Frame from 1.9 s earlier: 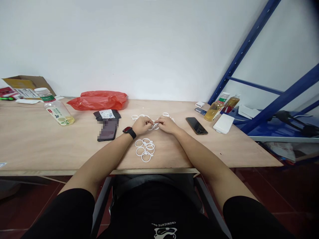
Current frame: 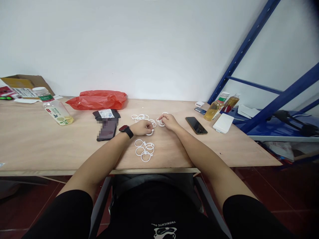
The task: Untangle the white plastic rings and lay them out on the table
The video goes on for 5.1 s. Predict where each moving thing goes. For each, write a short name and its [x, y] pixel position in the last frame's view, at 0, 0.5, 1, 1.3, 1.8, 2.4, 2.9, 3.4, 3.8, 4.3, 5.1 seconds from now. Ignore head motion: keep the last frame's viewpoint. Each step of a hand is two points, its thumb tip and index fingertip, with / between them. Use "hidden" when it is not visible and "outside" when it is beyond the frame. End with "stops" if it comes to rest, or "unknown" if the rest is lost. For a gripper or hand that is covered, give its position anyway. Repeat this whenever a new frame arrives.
white plastic ring: [149, 132] [149, 125] [150, 125] hidden hidden hidden hidden hidden hidden hidden hidden
white plastic ring: [150, 145] [150, 145] [150, 145] [150, 145] [150, 144] [156, 129] [157, 128] [158, 127] [159, 127] [160, 125] [161, 123]
left hand: [150, 131]/[152, 131] [147, 122]/[152, 122] [147, 119]/[150, 117] [146, 119]/[149, 117] [146, 119]/[149, 117] [147, 121]/[149, 120] [147, 121]/[151, 121] [146, 122]/[151, 121] [146, 121]/[150, 122] [143, 119]/[147, 122] [146, 120]/[148, 116]
right hand: [163, 119]/[159, 120] [163, 119]/[159, 121] [161, 121]/[157, 120] [157, 123]/[154, 123] [148, 143]/[146, 141] [156, 127]/[151, 127] [158, 123]/[153, 124] [159, 124]/[154, 125] [159, 123]/[155, 125] [161, 120]/[157, 123] [150, 144]/[149, 139]

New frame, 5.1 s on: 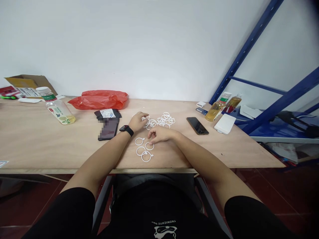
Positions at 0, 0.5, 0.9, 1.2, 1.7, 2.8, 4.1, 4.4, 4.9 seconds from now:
white plastic ring: [150, 146] [155, 126] [158, 126] [157, 125] [158, 126] [159, 125] hidden hidden hidden
white plastic ring: [139, 141] [140, 141] [145, 127] [146, 128] [148, 127] [147, 126] hidden hidden hidden
white plastic ring: [147, 157] [147, 157] [147, 157] [147, 157] [147, 157] [147, 157] [156, 125] [156, 124] [157, 122]
left hand: [146, 120]/[149, 116] [143, 136]/[144, 134] [147, 126]/[151, 124] [148, 125]/[151, 125] [148, 124]/[151, 124] [146, 122]/[149, 124] [151, 126]/[157, 119] [153, 125]/[153, 124] [154, 126]/[153, 125]
right hand: [150, 144]/[149, 139] [154, 127]/[155, 128] [154, 123]/[155, 123] [155, 124]/[154, 124] [160, 122]/[155, 123] [161, 121]/[158, 124] [153, 124]/[154, 125] [152, 123]/[154, 124] [153, 121]/[156, 119]

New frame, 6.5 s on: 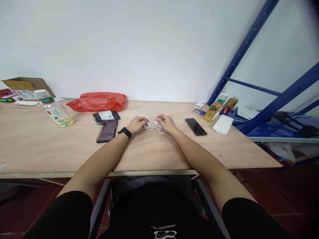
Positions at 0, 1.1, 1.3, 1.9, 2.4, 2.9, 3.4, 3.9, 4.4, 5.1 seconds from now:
left hand: [146, 122]/[149, 122] [144, 122]/[147, 124] [144, 121]/[148, 119] [150, 126]/[152, 122] [153, 131]/[151, 121] stops
right hand: [157, 119]/[157, 119] [159, 120]/[156, 119] [160, 121]/[156, 119] [161, 120]/[157, 119] [156, 121]/[155, 119] [158, 120]/[155, 120] [162, 120]/[159, 122] [164, 119]/[162, 121] [161, 121]/[156, 122] [155, 136]/[154, 120]

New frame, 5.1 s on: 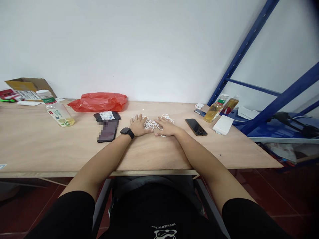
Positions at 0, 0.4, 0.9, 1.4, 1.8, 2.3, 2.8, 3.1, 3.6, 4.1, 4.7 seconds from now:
left hand: [153, 131]/[147, 117] [153, 130]/[146, 118] [151, 127]/[147, 116] [152, 126]/[150, 120] [152, 127]/[151, 123] [152, 128]/[152, 124] [154, 126]/[155, 122] [154, 125]/[153, 123] [154, 124]/[152, 125] [153, 125]/[152, 126] [150, 124]/[150, 123]
right hand: [155, 136]/[154, 120] [155, 128]/[155, 120] [157, 123]/[157, 118] [155, 125]/[153, 122] [157, 125]/[153, 120] [157, 125]/[152, 121] [157, 124]/[154, 123] [154, 123]/[152, 122] [154, 124]/[152, 123] [154, 125]/[153, 125] [154, 122]/[153, 122]

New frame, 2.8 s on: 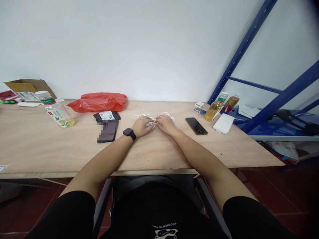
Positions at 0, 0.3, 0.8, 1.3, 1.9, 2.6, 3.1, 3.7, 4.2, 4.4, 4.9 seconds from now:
white plastic ring: hidden hidden [153, 125] [153, 126] [152, 125] [150, 134] [149, 141] stops
white plastic ring: hidden hidden hidden hidden hidden [164, 127] [164, 128] [155, 130] [155, 128] stops
left hand: [154, 126]/[155, 122] [154, 124]/[153, 123] [154, 124]/[152, 124] [153, 124]/[152, 125] [150, 123]/[150, 123] [152, 138]/[152, 138] [152, 132]/[155, 132] [156, 129]/[156, 127] [156, 125]/[155, 126] stops
right hand: [157, 123]/[154, 122] [154, 123]/[152, 121] [154, 124]/[152, 123] [154, 124]/[154, 124] [155, 122]/[153, 122] [165, 117]/[164, 119] [169, 125]/[167, 125] [159, 127]/[158, 127] [155, 125]/[155, 122] [155, 125]/[155, 123] [154, 125]/[154, 125]

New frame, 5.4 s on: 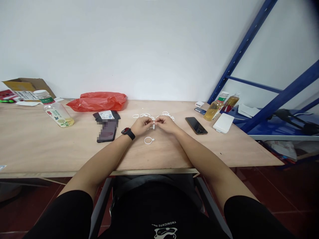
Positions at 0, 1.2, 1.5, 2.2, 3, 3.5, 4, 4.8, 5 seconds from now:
white plastic ring: [154, 126] [149, 144] stops
white plastic ring: hidden [170, 123] [170, 124] [172, 126] [156, 126] [155, 124] [155, 124] [151, 139] [150, 141]
left hand: [154, 123]/[152, 125] [155, 136]/[156, 137] [154, 130]/[155, 131] [154, 129]/[154, 130] [154, 124]/[154, 124] [154, 124]/[153, 124] [154, 122]/[153, 122] [154, 134]/[155, 135] [156, 133]/[157, 133]
right hand: [155, 123]/[155, 124] [168, 122]/[168, 122] [169, 122]/[169, 123] [171, 126]/[169, 127] [156, 123]/[154, 123] [155, 122]/[154, 123] [155, 122]/[155, 123] [164, 122]/[165, 122] [165, 123]/[164, 122]

